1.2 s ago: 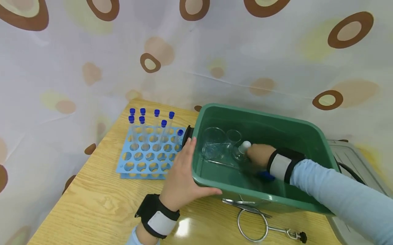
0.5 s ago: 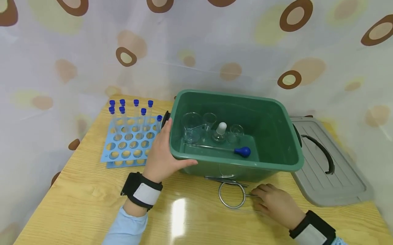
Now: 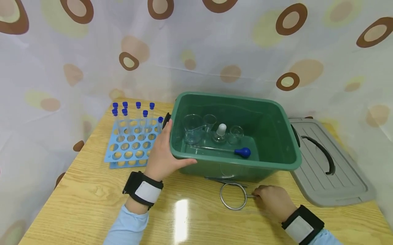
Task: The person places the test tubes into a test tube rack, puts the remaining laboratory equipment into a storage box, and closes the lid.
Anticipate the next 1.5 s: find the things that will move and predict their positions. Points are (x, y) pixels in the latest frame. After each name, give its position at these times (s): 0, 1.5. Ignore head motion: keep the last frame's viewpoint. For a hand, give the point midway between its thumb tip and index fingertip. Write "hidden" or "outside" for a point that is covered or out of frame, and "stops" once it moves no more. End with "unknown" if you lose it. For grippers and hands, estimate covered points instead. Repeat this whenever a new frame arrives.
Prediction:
metal ring clamp: (244, 197) (267, 170)
right hand: (258, 195) (282, 170)

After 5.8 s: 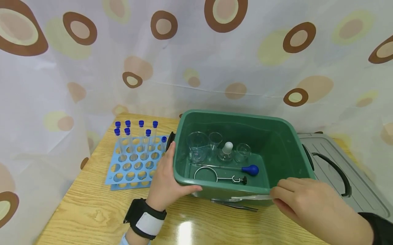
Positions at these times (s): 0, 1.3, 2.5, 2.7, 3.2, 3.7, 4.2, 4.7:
clear plastic pipette: (253, 198) (210, 166) (215, 166) stops
metal tweezers: (235, 206) (235, 206) (235, 206) (235, 206) (230, 217) (237, 226) (246, 226) (244, 179)
right hand: (275, 198) (232, 163) (239, 224) (244, 213) (245, 214) (254, 228) (255, 220) (260, 177)

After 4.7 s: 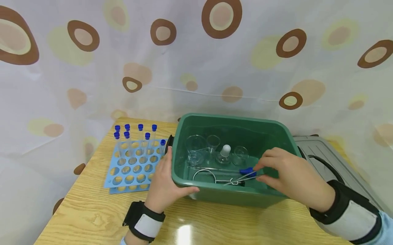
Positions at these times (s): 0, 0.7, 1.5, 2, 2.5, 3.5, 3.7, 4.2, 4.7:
metal tweezers: (241, 179) (217, 169) (215, 177) (223, 177) stops
gray lid with black handle: (330, 167) (330, 167) (330, 167) (330, 167) (330, 167) (373, 222) (376, 223) (374, 213) (392, 215)
right hand: (257, 177) (233, 167) (230, 176) (229, 167) (316, 184) (313, 200) (319, 199) (333, 192) (350, 187)

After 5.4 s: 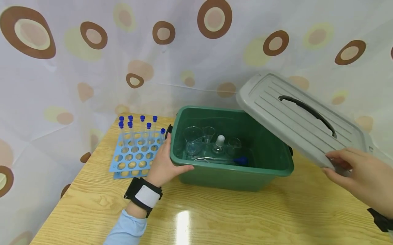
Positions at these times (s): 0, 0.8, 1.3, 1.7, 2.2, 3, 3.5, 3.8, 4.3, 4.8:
gray lid with black handle: (305, 122) (248, 126) (228, 134) (226, 137) (228, 136) (228, 139) stops
green plastic storage box: (230, 149) (230, 149) (230, 149) (230, 149) (230, 149) (230, 149) (230, 149) (230, 149) (230, 149) (225, 179)
right hand: (325, 163) (281, 163) (260, 164) (258, 166) (257, 165) (258, 170) (276, 157) (280, 158) (294, 148) (287, 147)

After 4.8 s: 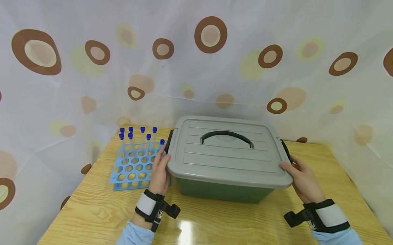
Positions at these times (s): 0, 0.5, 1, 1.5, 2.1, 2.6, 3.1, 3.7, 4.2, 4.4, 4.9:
gray lid with black handle: (227, 150) (228, 149) (228, 149) (227, 148) (227, 148) (238, 144) (246, 142) stops
green plastic storage box: (224, 189) (227, 190) (226, 189) (225, 187) (225, 188) (234, 186) (242, 181) stops
blue rack with capped test tubes: (138, 165) (138, 165) (138, 165) (138, 165) (138, 165) (138, 165) (138, 165) (141, 166) (144, 166) (143, 165) (149, 165)
left hand: (174, 147) (173, 146) (173, 145) (173, 146) (175, 146) (186, 141) (196, 137) (172, 168) (177, 174) (177, 175) (182, 176)
right hand: (286, 155) (287, 154) (287, 153) (287, 154) (286, 154) (295, 150) unknown

